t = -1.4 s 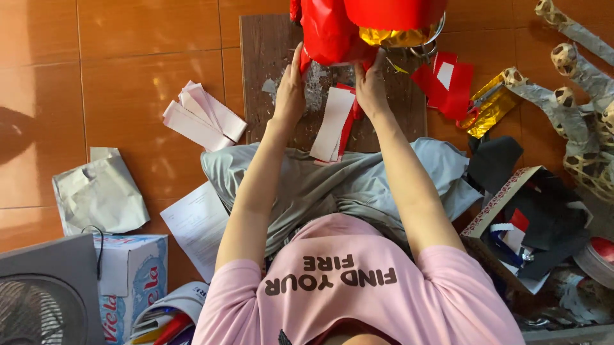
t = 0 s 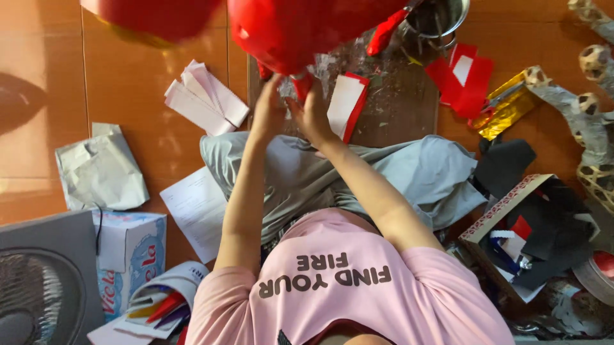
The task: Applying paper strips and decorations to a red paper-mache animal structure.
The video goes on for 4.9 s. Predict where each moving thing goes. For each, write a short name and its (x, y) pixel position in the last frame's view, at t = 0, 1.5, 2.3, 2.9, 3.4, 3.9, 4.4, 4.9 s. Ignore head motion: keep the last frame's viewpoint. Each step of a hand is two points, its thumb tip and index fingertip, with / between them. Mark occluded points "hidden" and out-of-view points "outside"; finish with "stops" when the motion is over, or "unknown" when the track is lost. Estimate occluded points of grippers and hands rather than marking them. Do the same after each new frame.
red paper strip with white back: (442, 77) (442, 77) (442, 77) (445, 83) (406, 107) (332, 130) (314, 139) (293, 136)
left hand: (282, 102)/(281, 67) (281, 106)/(253, 88) (287, 153)/(286, 147) (287, 154)/(287, 148) (305, 148)/(307, 143) (299, 144)/(303, 135) (302, 141)/(305, 134) (300, 134)/(299, 125)
right hand: (288, 97)/(304, 74) (357, 119)/(360, 108) (430, 123)/(446, 102) (410, 106)/(429, 86) (368, 117)/(368, 122) (454, 106)/(452, 106) (481, 109)/(484, 105) (477, 121)/(513, 112)

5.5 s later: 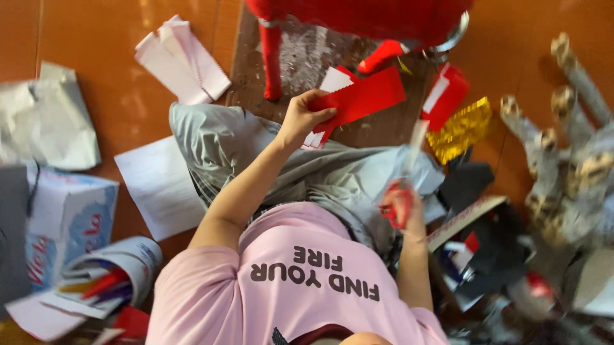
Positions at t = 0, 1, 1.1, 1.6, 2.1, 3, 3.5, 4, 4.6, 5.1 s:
red paper strip with white back: (360, 98) (405, 114) (393, 105) (310, 127) (311, 122) (334, 96) (350, 97) (349, 78) (343, 80) (354, 91)
small red and white paper offcut: hidden (429, 116) (447, 111) (493, 132) stops
red-handled scissors: (405, 182) (403, 159) (427, 132) (442, 108) stops
thin dark glue brush: (431, 30) (431, 30) (431, 30) (450, 31) (452, 15) (449, 75) (357, 121) (370, 116) (382, 129) (460, 80)
left hand: (334, 111)/(333, 102) (380, 113)/(384, 101) (365, 104)/(370, 94) (285, 135)/(289, 130) (292, 133)/(283, 112) (316, 97)/(318, 81) (338, 117)/(343, 84) (325, 86)/(335, 65) (315, 86)/(327, 71) (324, 93)/(340, 86)
right hand: (394, 195)/(391, 184) (388, 150)/(395, 149) (407, 133)/(415, 136) (420, 66)/(420, 64) (412, 40)/(414, 31) (441, 114)/(442, 103) (386, 152)/(380, 141) (395, 151)/(392, 139) (400, 157)/(398, 146) (444, 123)/(448, 110)

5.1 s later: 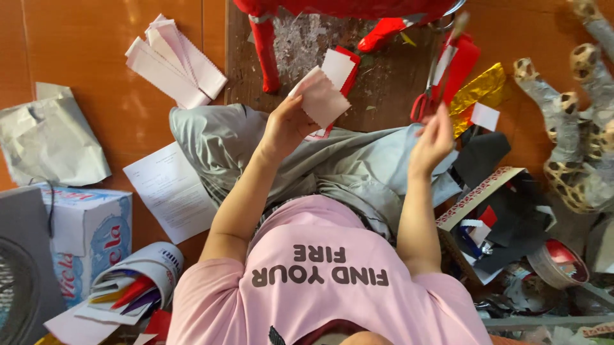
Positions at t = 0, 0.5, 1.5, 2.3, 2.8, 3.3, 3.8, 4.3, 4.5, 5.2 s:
red paper strip with white back: (320, 98) (327, 83) hidden hidden hidden hidden hidden hidden hidden hidden
thin dark glue brush: (447, 67) (446, 23) stops
left hand: (297, 94)/(315, 84) (300, 80)/(318, 61) outside outside outside outside outside outside outside outside
right hand: (431, 114)/(435, 100) (370, 88)/(369, 67) outside (318, 23)/(318, 22) (302, 23)/(292, 15) (313, 34)/(308, 3) (321, 30)/(313, 0) (287, 23)/(282, 6) (285, 5)/outside (337, 48)/(329, 26)

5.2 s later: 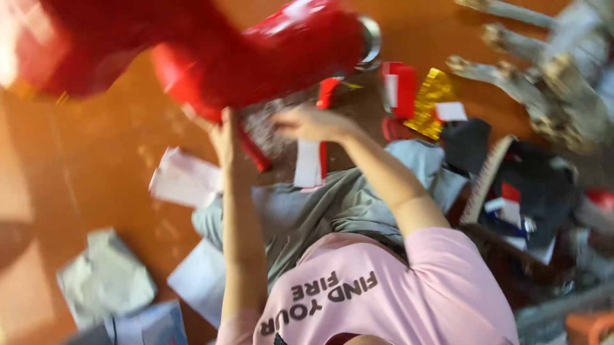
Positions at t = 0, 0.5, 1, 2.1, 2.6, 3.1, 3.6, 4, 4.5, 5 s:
red paper-mache horse: (249, 62) (273, 66) (274, 69) (261, 69) (267, 70) (259, 64) (246, 72) stops
left hand: (226, 109)/(184, 104) (253, 135)/(237, 108) (278, 129)/(273, 113) (252, 145)/(252, 136) (244, 123)/(221, 121) (247, 167)/(233, 159) (225, 172)/(224, 171) (221, 171)/(220, 171) (219, 173)/(219, 174) (215, 176)/(214, 176)
right hand: (278, 132)/(267, 121) (274, 90)/(279, 31) (270, 110)/(285, 33) (255, 125)/(256, 56) (245, 119)/(250, 47) (274, 75)/(274, 34) (308, 106)/(306, 105) (342, 76)/(336, 74) (343, 52)/(342, 50) (330, 45)/(328, 46)

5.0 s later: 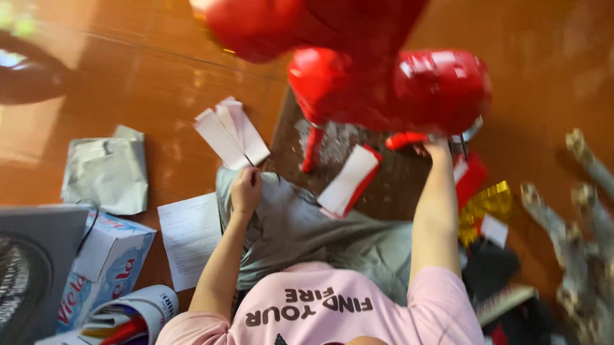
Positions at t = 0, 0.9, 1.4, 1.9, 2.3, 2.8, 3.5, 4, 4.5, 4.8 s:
red paper-mache horse: (384, 86) (384, 86) (384, 86) (384, 86) (384, 86) (384, 86) (384, 86) (384, 86) (363, 138) (361, 140)
left hand: (257, 171)/(256, 170) (311, 174)/(305, 153) (317, 160)/(313, 153) (316, 159)/(312, 151) (316, 162)/(314, 149) (318, 163)/(314, 149) (318, 162)/(317, 146) (310, 186)/(301, 162) (311, 189)/(304, 167) (313, 189)/(303, 168)
right hand: (420, 123)/(418, 121) (338, 167)/(341, 151) (319, 153)/(325, 136) (322, 152)/(323, 151) (327, 148)/(325, 147) (325, 143)/(321, 136) (313, 151)/(325, 135) (384, 188)/(390, 185) (393, 160)/(418, 155) (393, 169)/(408, 160)

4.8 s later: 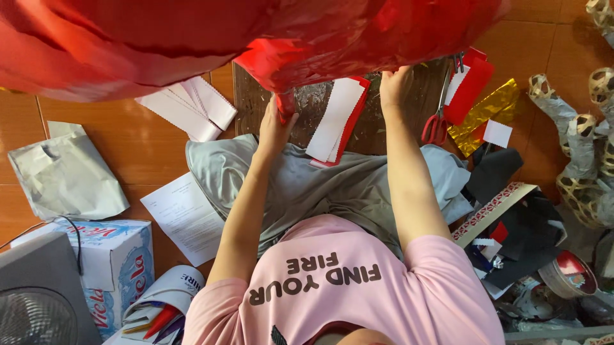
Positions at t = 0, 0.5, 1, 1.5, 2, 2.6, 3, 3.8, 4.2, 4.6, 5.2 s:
red paper-mache horse: (345, 38) (352, 32) outside outside (297, 7) stops
white printed paper sheet: (182, 217) (182, 217) (182, 217) (182, 217) (182, 217) (182, 217) (182, 217) (198, 199) (193, 211) (191, 226) (269, 220)
left hand: (297, 115)/(279, 91) (298, 114)/(279, 89) (221, 68)/(198, 51) (222, 42)/(200, 38) (218, 148)/(202, 141) (197, 186)/(195, 185) (215, 158)/(216, 165) (223, 178)/(227, 179) (209, 183)/(208, 183) (157, 198)/(153, 198) (260, 216)/(245, 196)
right hand: (389, 65)/(407, 49) (381, 53)/(410, 36) (356, 90)/(366, 65) (330, 91)/(342, 67) (338, 139)/(336, 138) (296, 202)/(288, 197) (273, 241)/(261, 231) (270, 233)/(254, 221) (263, 229)/(250, 221) (252, 228)/(238, 214) (284, 186)/(280, 174)

